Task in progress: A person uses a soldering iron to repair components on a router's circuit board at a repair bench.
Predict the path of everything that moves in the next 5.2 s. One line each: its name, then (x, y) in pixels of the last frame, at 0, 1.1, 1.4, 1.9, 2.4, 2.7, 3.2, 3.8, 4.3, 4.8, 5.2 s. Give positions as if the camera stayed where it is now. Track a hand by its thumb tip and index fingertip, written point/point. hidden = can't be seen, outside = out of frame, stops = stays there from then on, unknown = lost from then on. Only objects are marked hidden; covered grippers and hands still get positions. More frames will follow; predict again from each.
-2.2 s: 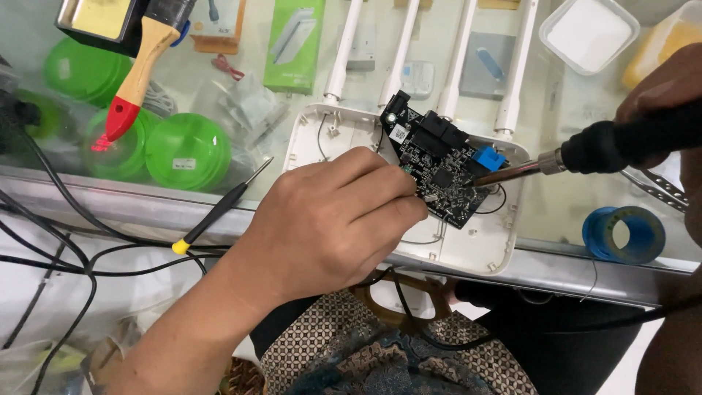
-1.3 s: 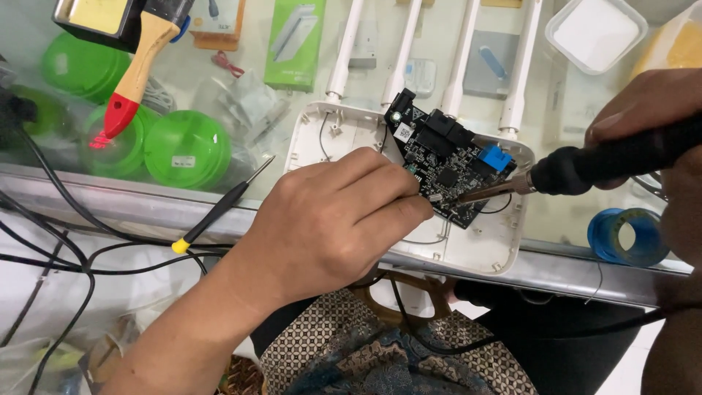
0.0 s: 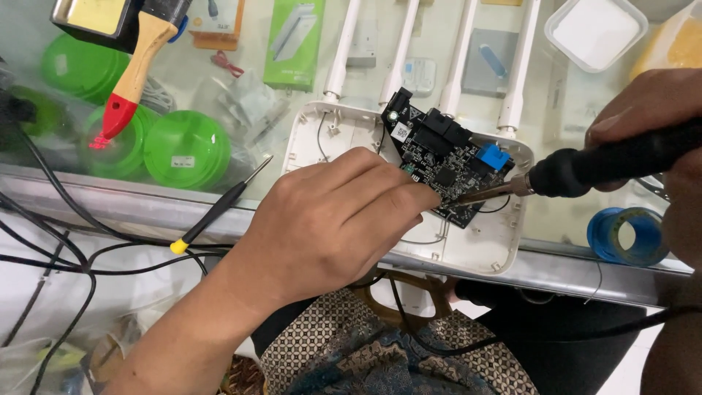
black soldering iron: (598, 167) (597, 168) (597, 169) (607, 168) (600, 171) (615, 157) (631, 137) (626, 166) (608, 171) stops
left hand: (417, 190)/(426, 195) (415, 188)/(417, 203) (414, 187)/(415, 203) (413, 187)/(414, 206) (415, 183)/(411, 205) (425, 202)/(414, 203) (402, 205)/(400, 205) (414, 191)/(423, 204) (409, 186)/(416, 205) (406, 182)/(414, 206) (408, 180)/(417, 201)
right hand: (678, 149)/(604, 128) (672, 151)/(602, 131) (672, 148)/(602, 131) (673, 160)/(602, 131) (672, 164)/(604, 128) (700, 145)/(621, 119) outside/(627, 97) (701, 161)/(605, 129) (686, 167)/(602, 132) (695, 163)/(602, 129) (670, 165)/(592, 137)

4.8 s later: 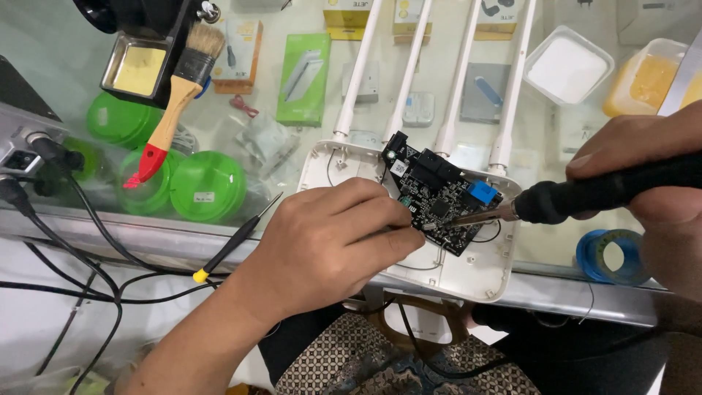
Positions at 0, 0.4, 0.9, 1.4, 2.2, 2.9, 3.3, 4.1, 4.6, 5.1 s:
right hand: (655, 194)/(579, 162) (636, 196)/(571, 169) (642, 194)/(572, 169) (641, 195)/(574, 169) (638, 195)/(574, 171) (637, 198)/(578, 173) (640, 197)/(580, 170) (639, 199)/(582, 174) (647, 185)/(585, 161) (653, 209)/(585, 171)

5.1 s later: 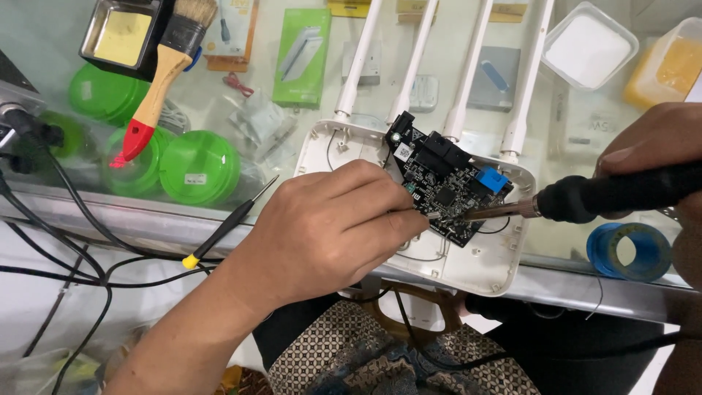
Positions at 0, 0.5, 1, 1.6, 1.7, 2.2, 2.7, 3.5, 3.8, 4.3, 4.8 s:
black soldering iron: (605, 194) (599, 196) (600, 198) (602, 198) (604, 198) (643, 183) (649, 150) (262, 236) (227, 198) (268, 147) (232, 195)
left hand: (407, 203)/(415, 222) (407, 205)/(413, 223) (410, 206)/(413, 222) (406, 201)/(414, 220) (406, 201)/(415, 220) (411, 216)/(417, 224) (430, 243)/(438, 179) (153, 229)/(297, 157) (285, 200)/(284, 175) (284, 129)/(304, 161) (254, 172)/(280, 181)
right hand: (672, 202)/(600, 160) (659, 204)/(593, 166) (664, 197)/(597, 165) (671, 195)/(598, 162) (667, 194)/(598, 157) (672, 181)/(618, 145) (666, 167)/(623, 120) unknown

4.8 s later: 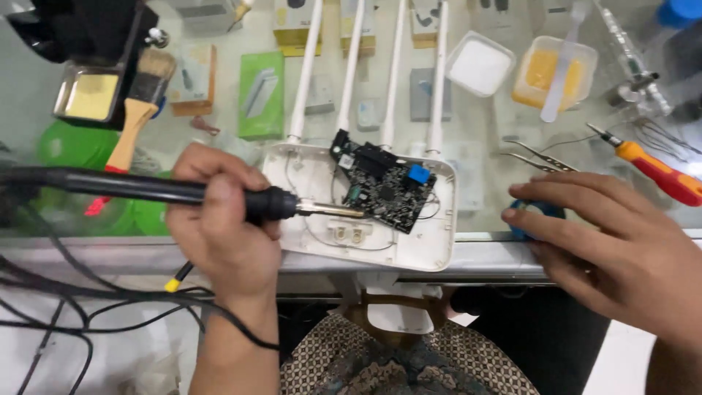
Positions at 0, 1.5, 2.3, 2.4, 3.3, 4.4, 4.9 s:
black soldering iron: (208, 195) (198, 205) (260, 123) (270, 112) (261, 164) (275, 186) (279, 185)
blue spool of solder wire: (534, 221) hidden (505, 224) (503, 224) (483, 230) hidden hidden
left hand: (224, 174)/(247, 184) (195, 188)/(232, 190) (274, 88)/(300, 139) (289, 83)/(306, 133) (311, 149)/(326, 183) (335, 162)/(333, 191) (338, 160)/(331, 192)
right hand: (539, 247)/(509, 218) (519, 234)/(514, 221) (469, 205)/(465, 196) (460, 212)/(456, 201) (433, 229)/(442, 225) (420, 223)/(431, 225) (421, 224)/(431, 224)

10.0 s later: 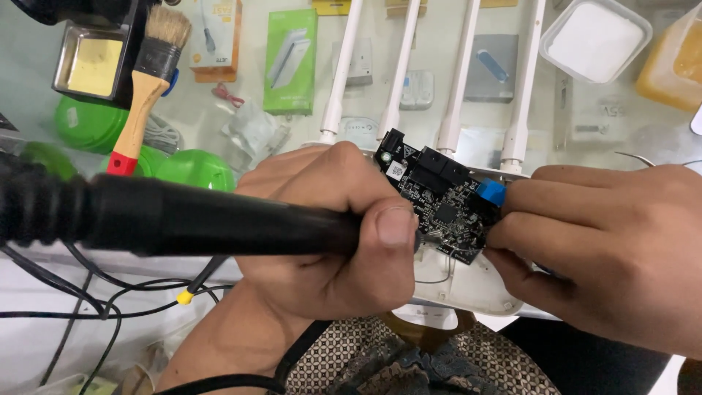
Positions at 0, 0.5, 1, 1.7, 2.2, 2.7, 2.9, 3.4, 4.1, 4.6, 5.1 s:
black soldering iron: (307, 230) (299, 236) (304, 234) (299, 232) (292, 231) (296, 235) (293, 243) (295, 238) (299, 238) (289, 241) (283, 231)
left hand: (404, 201)/(378, 229) (399, 204)/(385, 236) (404, 204)/(379, 232) (399, 204)/(378, 230) (392, 198)/(382, 226) (393, 203)/(381, 230) (391, 206)/(386, 233) (393, 204)/(381, 231) (398, 204)/(382, 231) (389, 201)/(384, 233) (382, 198)/(379, 227)
right hand: (486, 242)/(501, 246) (485, 240)/(500, 245) (486, 241)/(502, 245) (487, 235)/(504, 240) (486, 241)/(503, 242) (486, 239)/(502, 243) (487, 239)/(501, 240) (482, 236)/(494, 238) (483, 235)/(490, 232) (492, 251)/(489, 239) (485, 242)/(493, 221)

